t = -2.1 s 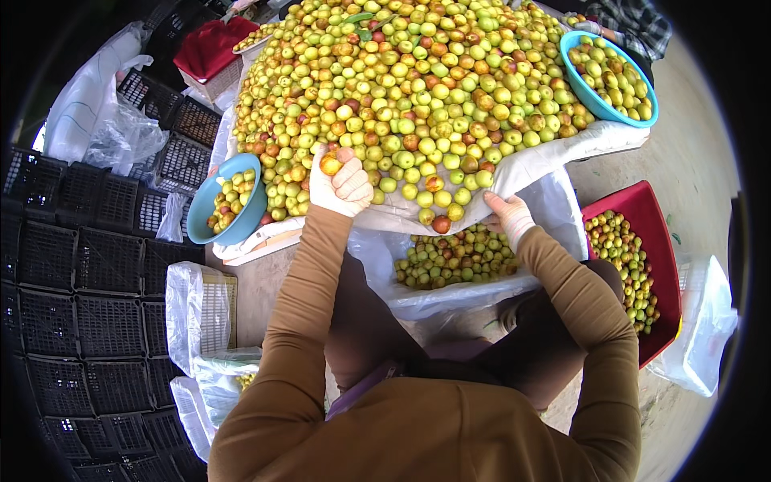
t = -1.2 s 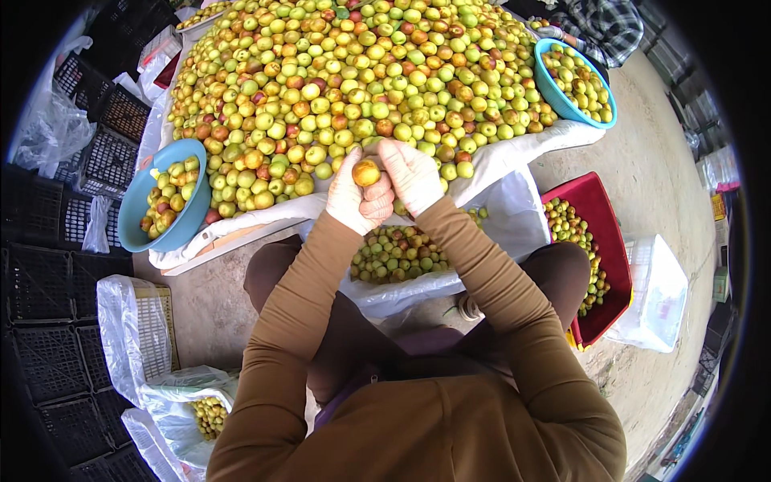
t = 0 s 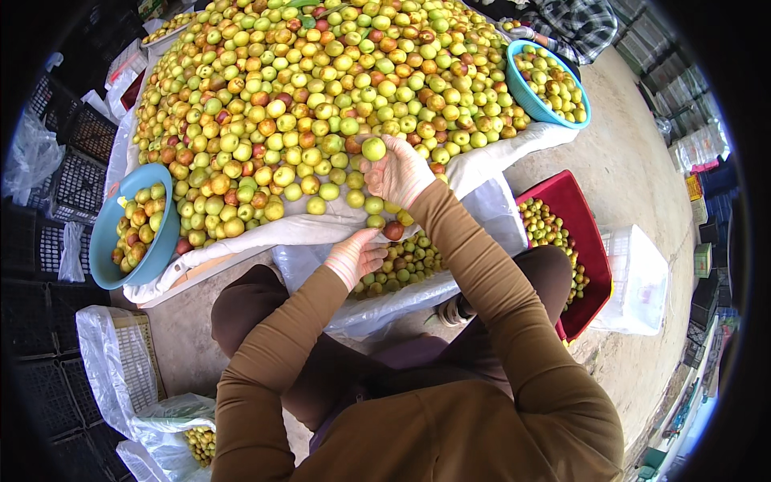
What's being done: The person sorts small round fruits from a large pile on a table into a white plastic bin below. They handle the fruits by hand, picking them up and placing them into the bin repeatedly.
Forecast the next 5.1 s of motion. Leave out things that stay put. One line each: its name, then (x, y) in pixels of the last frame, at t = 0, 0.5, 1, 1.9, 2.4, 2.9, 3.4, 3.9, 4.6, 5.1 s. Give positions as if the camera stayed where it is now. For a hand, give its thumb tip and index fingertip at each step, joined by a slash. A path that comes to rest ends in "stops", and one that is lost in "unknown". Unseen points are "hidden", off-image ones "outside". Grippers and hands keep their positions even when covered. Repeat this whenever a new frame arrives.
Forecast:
pair of yellow fruits: hidden hidden hidden hidden hidden hidden hidden (258, 143) (131, 227) hidden
left hand: (375, 228)/(378, 231) (371, 215)/(380, 223) (381, 222)/(391, 230) (381, 226)/(394, 238) (386, 211)/(403, 221) (395, 219)/(408, 233) (399, 214)/(411, 229) (401, 214)/(412, 226) (395, 205)/(412, 212) (410, 214)/(412, 224)
right hand: (386, 131)/(360, 142) (434, 132)/(426, 129) (357, 165)/(370, 129) (398, 103)/(403, 101) (146, 183)/(148, 173) (294, 122)/(288, 107) (252, 154)/(259, 139) (251, 114)/(233, 136) (122, 194)/(131, 185) (314, 117)/(309, 98)

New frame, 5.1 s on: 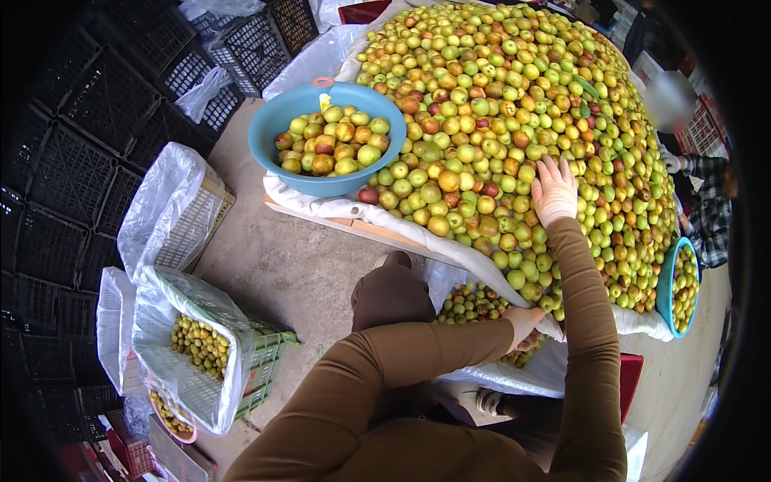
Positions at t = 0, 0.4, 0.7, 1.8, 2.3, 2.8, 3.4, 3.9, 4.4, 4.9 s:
left hand: (543, 313)/(540, 322) (548, 315)/(546, 324) (566, 322)/(561, 331) (540, 310)/(540, 324) (523, 307)/(521, 315) (520, 295)/(528, 306) (524, 307)/(526, 320) stops
right hand: (534, 182)/(540, 163) (487, 153)/(490, 149) (313, 150)/(308, 142) (502, 202)/(502, 174) (553, 245)/(556, 221) (513, 255)/(534, 230) (539, 245)/(554, 221) (489, 225)/(493, 211) (512, 168)/(508, 155) (511, 176)/(508, 159)

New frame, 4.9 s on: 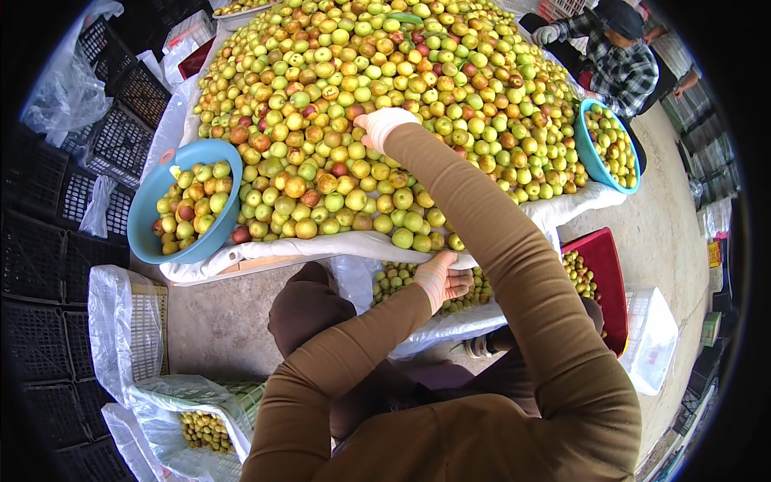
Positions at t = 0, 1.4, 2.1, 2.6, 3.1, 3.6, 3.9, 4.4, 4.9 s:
blemished green fruit: hidden (508, 261) (549, 270) (570, 275) (569, 278) hidden hidden hidden hidden
handful of small yellow fruits: hidden hidden hidden hidden hidden (372, 113) (347, 142) (357, 144) (369, 146)
left hand: (453, 253)/(462, 261) (501, 255)/(497, 253) (474, 231)/(466, 219) (409, 157)/(401, 137) (409, 144)/(426, 136) (380, 112)/(377, 103) (338, 117)/(358, 121) (423, 90)/(404, 80) (381, 106)/(377, 114)
right hand: (368, 140)/(360, 126) (501, 279)/(503, 247) (597, 274)/(585, 274) (583, 255)/(572, 251) (579, 257)/(567, 252) (438, 220)/(425, 173) (470, 177)/(466, 154) (498, 248)/(484, 237) (500, 237)/(487, 230)

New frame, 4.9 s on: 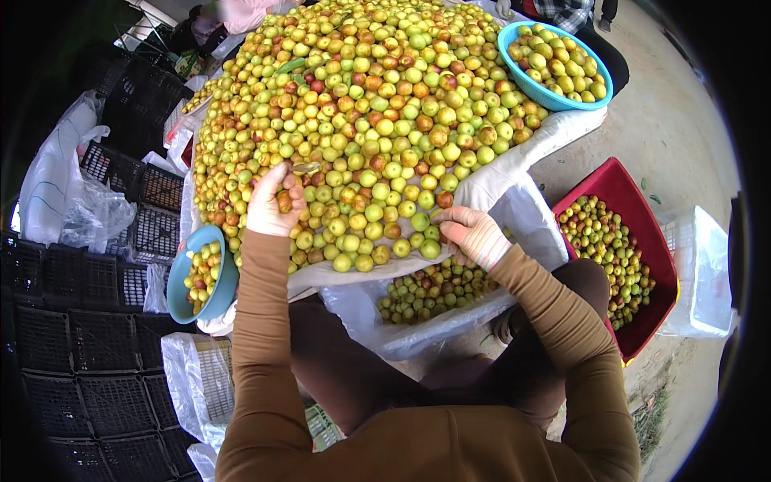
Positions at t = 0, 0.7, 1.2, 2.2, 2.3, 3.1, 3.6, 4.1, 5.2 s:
blemished green fruit: hidden hidden (500, 264) hidden hidden (492, 252) hidden hidden (452, 276)
handful of small yellow fruits: (284, 200) (279, 296) (391, 241) (416, 223) (437, 227) (489, 215) (548, 214) hidden hidden
left hand: (277, 167)/(281, 172) (258, 269)/(289, 266) (370, 212)/(385, 215) (415, 234)/(403, 210) (437, 241)/(429, 216) (492, 208)/(491, 208) (536, 181)/(561, 194) (572, 223)/(568, 208) (376, 214)/(358, 199)
right hand: (444, 226)/(433, 224) (443, 234)/(434, 236) (485, 237)/(473, 240) (438, 231)/(431, 218) (438, 230)/(432, 215) (508, 208)/(473, 217) (490, 222)/(468, 219) (494, 222)/(475, 230) (442, 240)/(438, 250)

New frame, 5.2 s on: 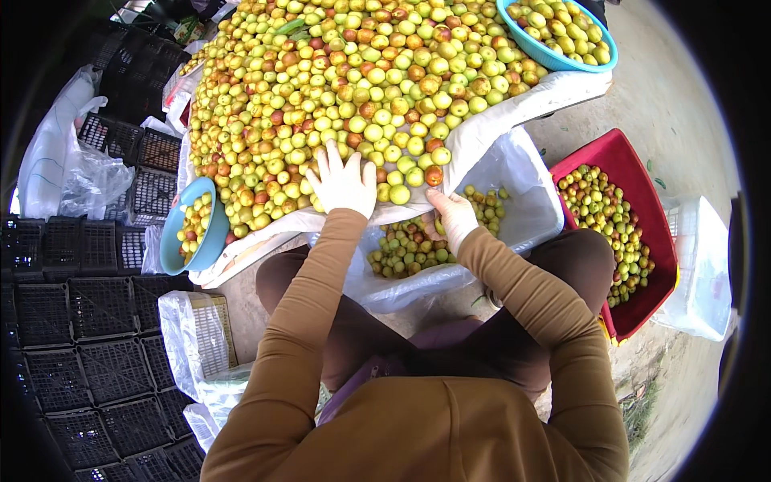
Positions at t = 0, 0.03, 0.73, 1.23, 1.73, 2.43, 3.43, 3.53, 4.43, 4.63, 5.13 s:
left hand: (364, 162)/(346, 148) (367, 159)/(354, 149) (352, 151)/(343, 131) (356, 139)/(341, 116) (522, 175)/(515, 131) (340, 157)/(330, 131) (305, 171)/(285, 154) (323, 170)/(309, 149) (422, 234)/(407, 209) (419, 229)/(402, 204) (424, 239)/(420, 206)
right hand: (429, 189)/(426, 199) (430, 189)/(426, 200) (426, 190)/(423, 201) (427, 190)/(424, 197) (428, 192)/(427, 199) (426, 192)/(425, 201) (440, 198)/(439, 199) (440, 198)/(439, 200) (420, 188)/(416, 209) (430, 188)/(421, 218) (426, 201)/(421, 226)

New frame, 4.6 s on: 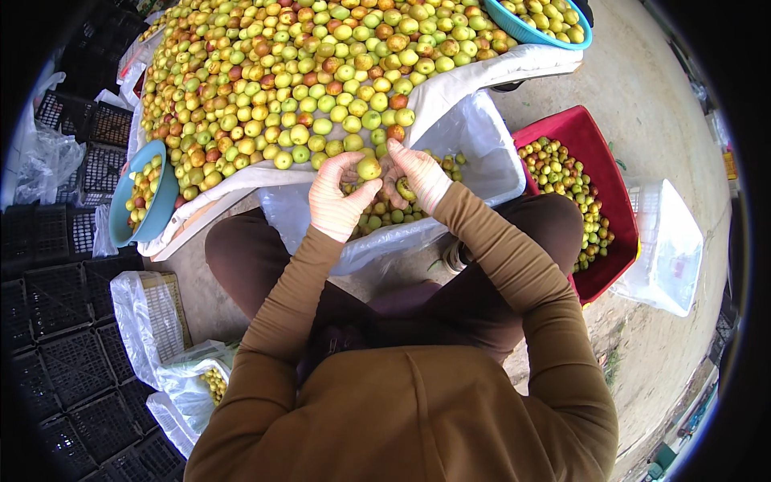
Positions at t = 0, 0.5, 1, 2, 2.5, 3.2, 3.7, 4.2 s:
blemished green fruit: (406, 188) (405, 192) (413, 196) (475, 162) hidden hidden hidden hidden
yellow-green fruit: (369, 169) (377, 170) (388, 171) hidden hidden hidden hidden hidden
reddish-brown fruit: (395, 133) (395, 133) (395, 133) (395, 133) (395, 133) (372, 180) hidden hidden
left hand: (378, 183)/(361, 156) (384, 190)/(380, 157) (396, 189)/(387, 157) (352, 128)/(327, 97) (378, 116)/(353, 86) (355, 162)/(346, 128) (332, 124)/(322, 97) (324, 116)/(310, 87)
right hand: (391, 140)/(379, 172) (386, 152)/(380, 179) (396, 151)/(382, 174) (511, 120)/(451, 110) (492, 100)/(476, 112) (444, 85)/(440, 92) stops

